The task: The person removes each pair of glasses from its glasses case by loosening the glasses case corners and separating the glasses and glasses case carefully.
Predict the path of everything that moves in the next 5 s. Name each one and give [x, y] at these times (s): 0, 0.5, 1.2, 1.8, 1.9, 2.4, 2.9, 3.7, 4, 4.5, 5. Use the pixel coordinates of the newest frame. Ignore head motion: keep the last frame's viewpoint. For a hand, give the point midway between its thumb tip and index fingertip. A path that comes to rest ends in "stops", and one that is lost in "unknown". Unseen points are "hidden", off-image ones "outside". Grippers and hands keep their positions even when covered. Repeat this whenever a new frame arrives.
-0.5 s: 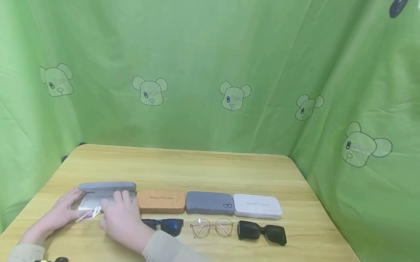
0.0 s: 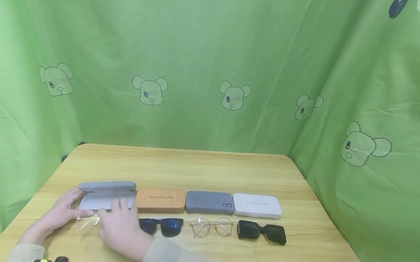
right hand: [112, 222] [113, 228] [115, 230] [115, 228] [115, 228] [115, 222] [113, 201] [124, 175] [128, 175] [126, 180] [121, 184]

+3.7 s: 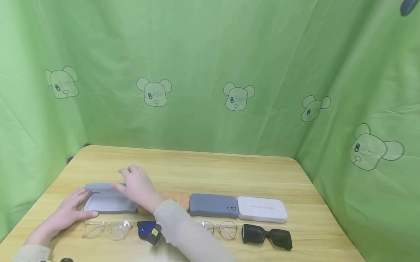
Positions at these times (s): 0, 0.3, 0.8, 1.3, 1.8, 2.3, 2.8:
right hand: [127, 177] [131, 177] [130, 182] [125, 186] [124, 191] [124, 195] [123, 201]

